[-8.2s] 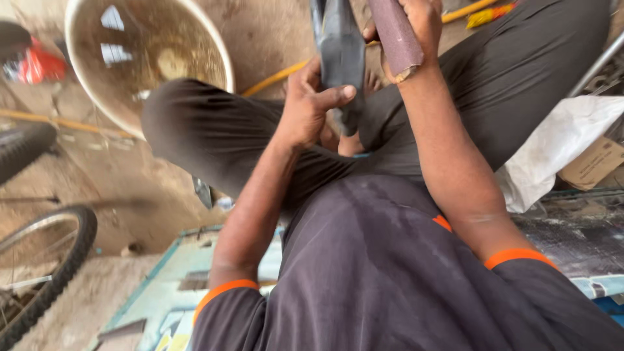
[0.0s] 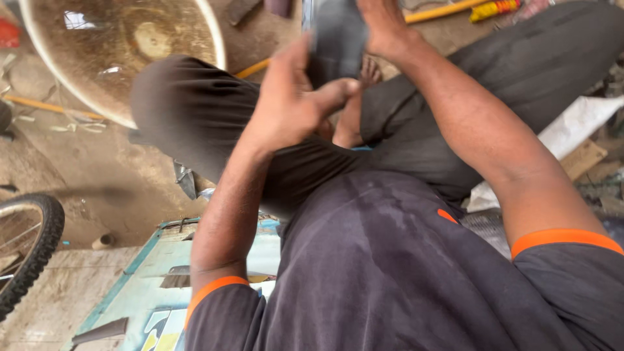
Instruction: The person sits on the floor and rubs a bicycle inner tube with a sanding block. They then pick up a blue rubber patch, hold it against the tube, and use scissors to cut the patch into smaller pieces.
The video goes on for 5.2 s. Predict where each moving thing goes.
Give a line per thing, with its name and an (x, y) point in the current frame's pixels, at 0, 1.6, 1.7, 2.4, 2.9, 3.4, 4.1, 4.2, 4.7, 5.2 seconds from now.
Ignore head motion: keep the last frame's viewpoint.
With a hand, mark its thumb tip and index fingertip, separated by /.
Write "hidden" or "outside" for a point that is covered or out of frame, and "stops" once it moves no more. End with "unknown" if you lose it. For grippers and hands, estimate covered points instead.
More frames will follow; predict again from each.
black bicycle inner tube: (336, 41) (299, 38) (301, 43) (300, 32) (274, 19) (336, 10) (344, 10) stops
wooden sanding block with maroon sandpaper: (279, 8) hidden hidden hidden hidden (379, 31) (388, 35) (390, 25) (379, 43) (378, 36)
left hand: (354, 80)/(347, 42) (327, 67)/(309, 31) (328, 72)/(308, 35) (327, 81)/(301, 32) (305, 45)/(279, 2) (366, 51)/(343, 2) (373, 46)/(352, 2) (374, 43)/(350, 1) (367, 33)/outside (367, 28)/(352, 3)

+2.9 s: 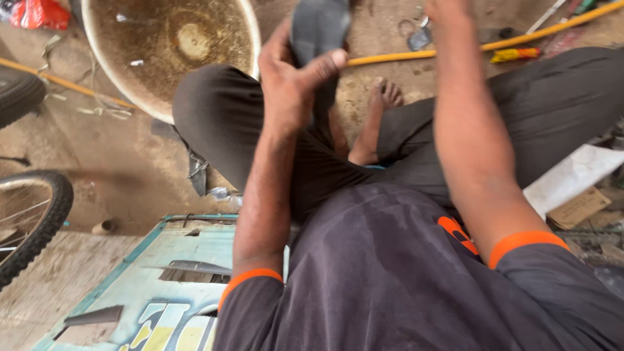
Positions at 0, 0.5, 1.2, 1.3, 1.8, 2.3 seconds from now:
black bicycle inner tube: (320, 31) (374, 32) stops
wooden sanding block with maroon sandpaper: hidden (411, 55) (419, 58) (423, 50) (409, 66) (410, 59)
left hand: (344, 57)/(326, 18) (397, 71)/(379, 27) (402, 68)/(386, 29) (403, 66)/(385, 28) (398, 57)/(378, 26) (399, 52)/(386, 30)
right hand: (371, 18)/(370, 8) (402, 75)/(399, 55) (438, 62)/(423, 23) (419, 67)/(422, 21) (431, 71)/(414, 42) (417, 68)/(411, 40)

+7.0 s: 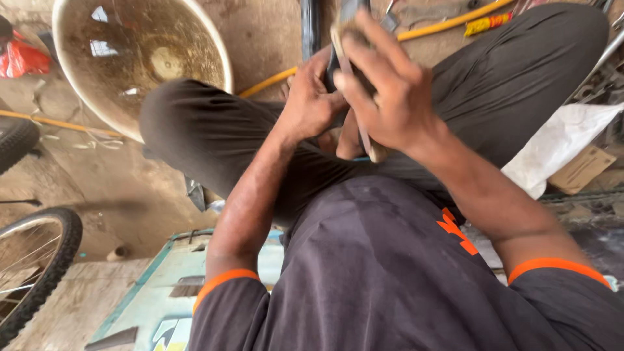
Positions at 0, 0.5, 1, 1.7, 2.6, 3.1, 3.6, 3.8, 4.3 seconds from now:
black bicycle inner tube: (332, 63) (329, 43) (335, 41) (317, 28) (307, 9) outside (340, 41) (340, 26) (338, 17)
wooden sanding block with maroon sandpaper: (354, 90) (349, 13) (371, 36) outside (343, 5) outside (382, 35) (365, 33) hidden
left hand: (355, 90)/(354, 52) (345, 90)/(343, 48) (341, 89)/(336, 43) (332, 73)/(326, 33) (323, 56)/(314, 16) (329, 33)/(315, 9) (359, 50)/(343, 22) (358, 56)/(345, 25) (358, 55)/(338, 14)
right hand: outside/(372, 10) (364, 37)/(363, 17) (377, 3)/outside outside outside outside (374, 22)/(384, 11) (365, 25)/(372, 14) (365, 18)/outside

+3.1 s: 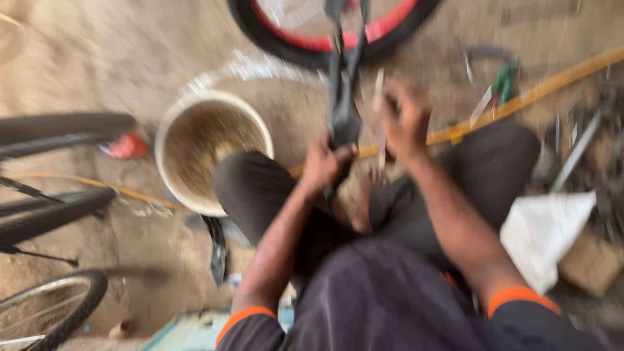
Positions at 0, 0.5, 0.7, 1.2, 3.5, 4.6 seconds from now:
black bicycle inner tube: (344, 122) (361, 153) (364, 148) (362, 142) (368, 135) (370, 139)
wooden sanding block with maroon sandpaper: (380, 119) (396, 158) (383, 155) hidden (395, 122) (392, 120)
left hand: (355, 148)/(346, 135) (373, 159)/(364, 143) (373, 163)/(365, 145) (372, 161)/(361, 138) (373, 158)/(374, 140) (374, 164)/(373, 148)
right hand: (378, 103)/(384, 88) (390, 149)/(397, 143) (383, 150)/(388, 144) (383, 146)/(386, 134) (399, 96)/(406, 109) (395, 104)/(400, 103)

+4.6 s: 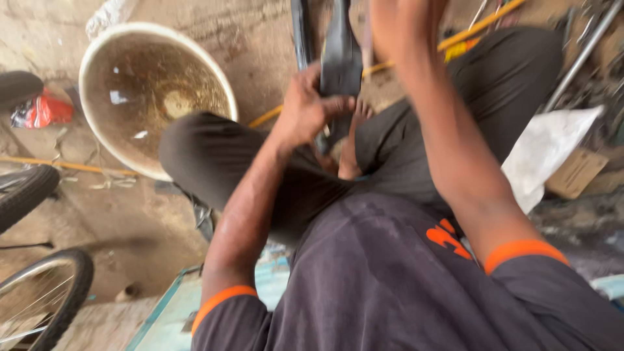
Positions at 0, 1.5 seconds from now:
black bicycle inner tube: (340, 66) (331, 78)
wooden sanding block with maroon sandpaper: (369, 37) (348, 100)
right hand: (372, 12)/(377, 9) (344, 64)/(352, 56)

